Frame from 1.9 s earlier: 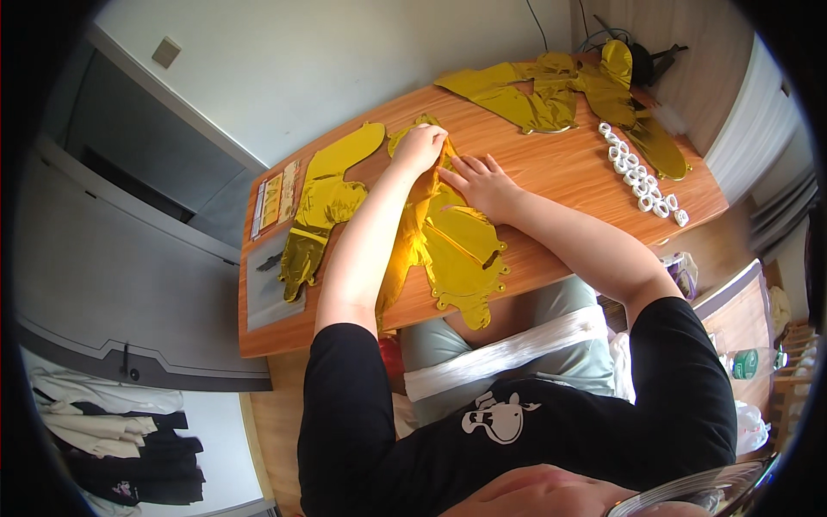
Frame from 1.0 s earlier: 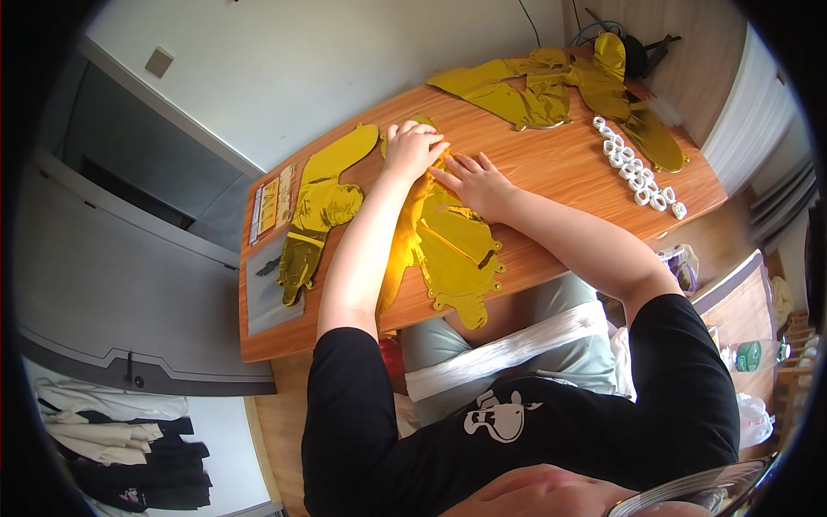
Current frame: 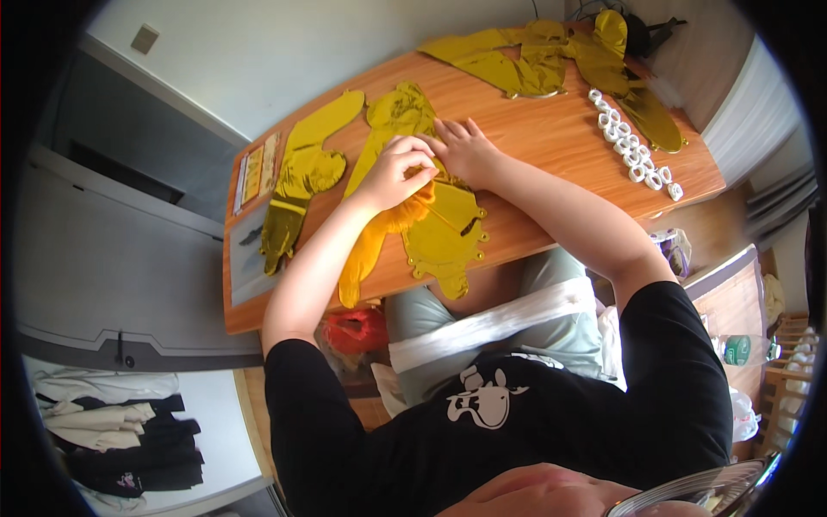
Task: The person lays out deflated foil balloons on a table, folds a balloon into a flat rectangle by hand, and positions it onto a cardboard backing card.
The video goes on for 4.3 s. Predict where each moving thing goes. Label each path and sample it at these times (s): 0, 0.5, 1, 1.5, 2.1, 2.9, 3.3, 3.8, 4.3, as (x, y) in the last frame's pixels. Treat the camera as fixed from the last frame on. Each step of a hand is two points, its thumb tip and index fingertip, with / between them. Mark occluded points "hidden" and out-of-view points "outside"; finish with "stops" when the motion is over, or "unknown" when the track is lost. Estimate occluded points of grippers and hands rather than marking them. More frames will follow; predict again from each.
left hand: (433, 171)/(431, 169) (433, 202)/(431, 205) (461, 224)/(470, 207) (405, 233)/(412, 214) (385, 224)/(418, 211) (411, 225)/(429, 221) (428, 234)/(431, 182) (426, 232)/(414, 178) (426, 237)/(417, 180)
right hand: (433, 175)/(422, 135) (417, 182)/(418, 133) stops

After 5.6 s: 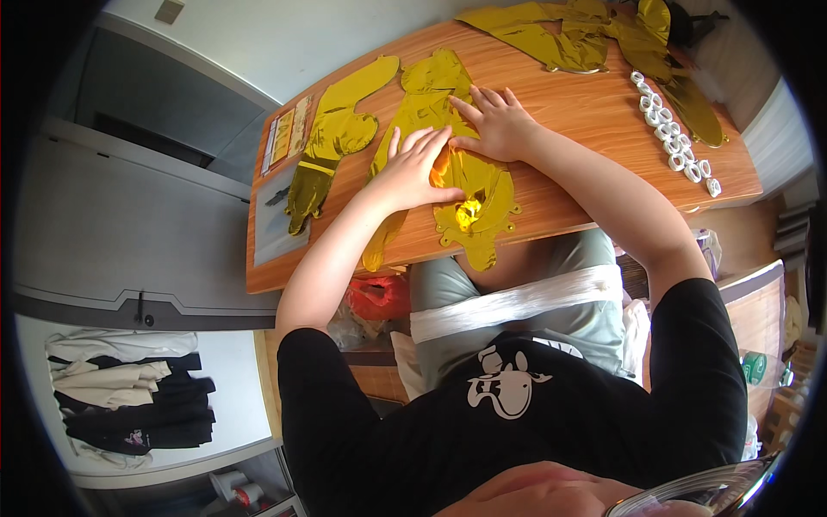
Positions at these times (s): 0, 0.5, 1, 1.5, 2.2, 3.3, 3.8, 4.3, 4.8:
gold foil balloon with red valve: (448, 158) (452, 160) (446, 158) (440, 157) (432, 158) (475, 152) (473, 152) (473, 155) (472, 159)
left hand: (460, 200)/(446, 125) (462, 225)/(455, 124) unknown

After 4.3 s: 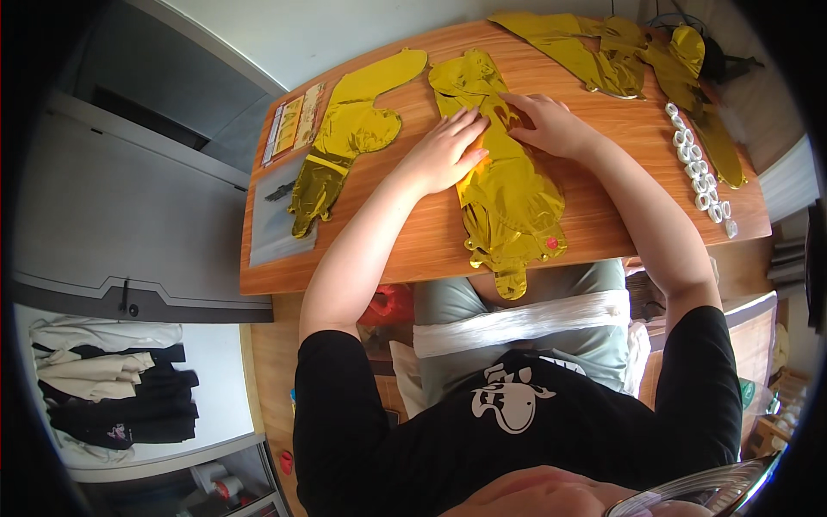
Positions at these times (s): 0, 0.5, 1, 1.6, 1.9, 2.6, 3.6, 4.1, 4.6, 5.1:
gold foil balloon with red valve: (500, 168) (499, 172) (498, 164) (493, 152) (492, 151) (491, 153) (496, 153) (497, 156) (496, 170) (501, 173)
left hand: (487, 153)/(484, 114) (495, 164)/(490, 117) (480, 157)/(492, 118) (442, 127)/(434, 99) (444, 133)/(442, 102) (448, 138)/(439, 100) (469, 156)/(473, 103) (480, 161)/(481, 119) (491, 157)/(476, 115) unknown
right hand: (515, 132)/(503, 94) (516, 128)/(503, 94) (494, 204)/(467, 194) (491, 216)/(461, 205) (493, 226)/(462, 204) (488, 218)/(460, 207) (492, 230)/(460, 207) (483, 221)/(461, 209) (523, 132)/(515, 130) (517, 145)/(505, 121)

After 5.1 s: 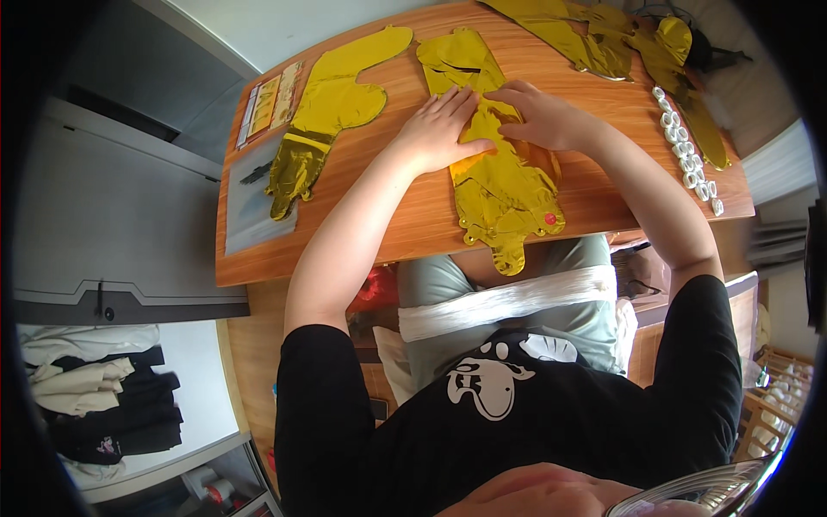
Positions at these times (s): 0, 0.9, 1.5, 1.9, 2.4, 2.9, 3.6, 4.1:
right hand: (506, 121)/(493, 97) (519, 182)/(497, 173) (517, 184)/(504, 164) (517, 163)/(514, 148) (521, 189)/(497, 121) (525, 204)/(487, 118) (547, 160)/(524, 153) (558, 223)/(525, 181)

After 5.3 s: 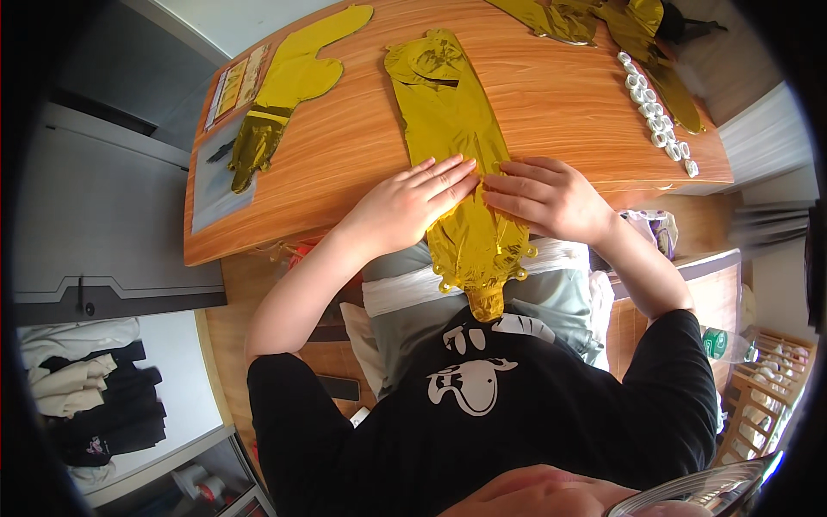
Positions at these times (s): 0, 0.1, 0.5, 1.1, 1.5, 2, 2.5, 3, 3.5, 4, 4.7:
gold foil balloon with red valve: (463, 158) (462, 158) (462, 157) (463, 159) (461, 140) (452, 107) stops
left hand: (444, 204)/(472, 174) (447, 203)/(475, 173) (447, 203)/(477, 174) (446, 206)/(475, 175) (450, 200)/(478, 169) (430, 170)/(405, 118) (467, 209)/(465, 158) (472, 217)/(468, 166) (475, 217)/(483, 177) (476, 215)/(483, 175) (423, 200)/(404, 164)
right hand: (518, 211)/(492, 194) (522, 208)/(499, 186) (525, 203)/(507, 189) (514, 216)/(489, 201) (512, 179)/(493, 160) (480, 143)/(479, 147) (477, 145)/(474, 139) (486, 140)/(483, 131) (517, 170)/(518, 129) (526, 165)/(523, 125) (465, 214)/(431, 146)

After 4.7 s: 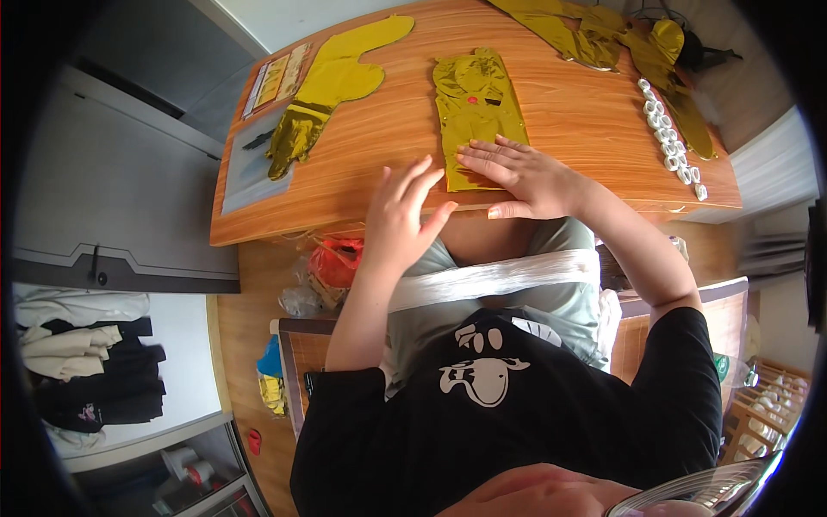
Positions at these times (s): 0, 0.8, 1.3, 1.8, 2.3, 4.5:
left hand: (452, 205)/(437, 170) (447, 238)/(454, 191) (444, 226)/(452, 197) (441, 223)/(449, 190) (442, 233)/(448, 200) (441, 230)/(449, 197)

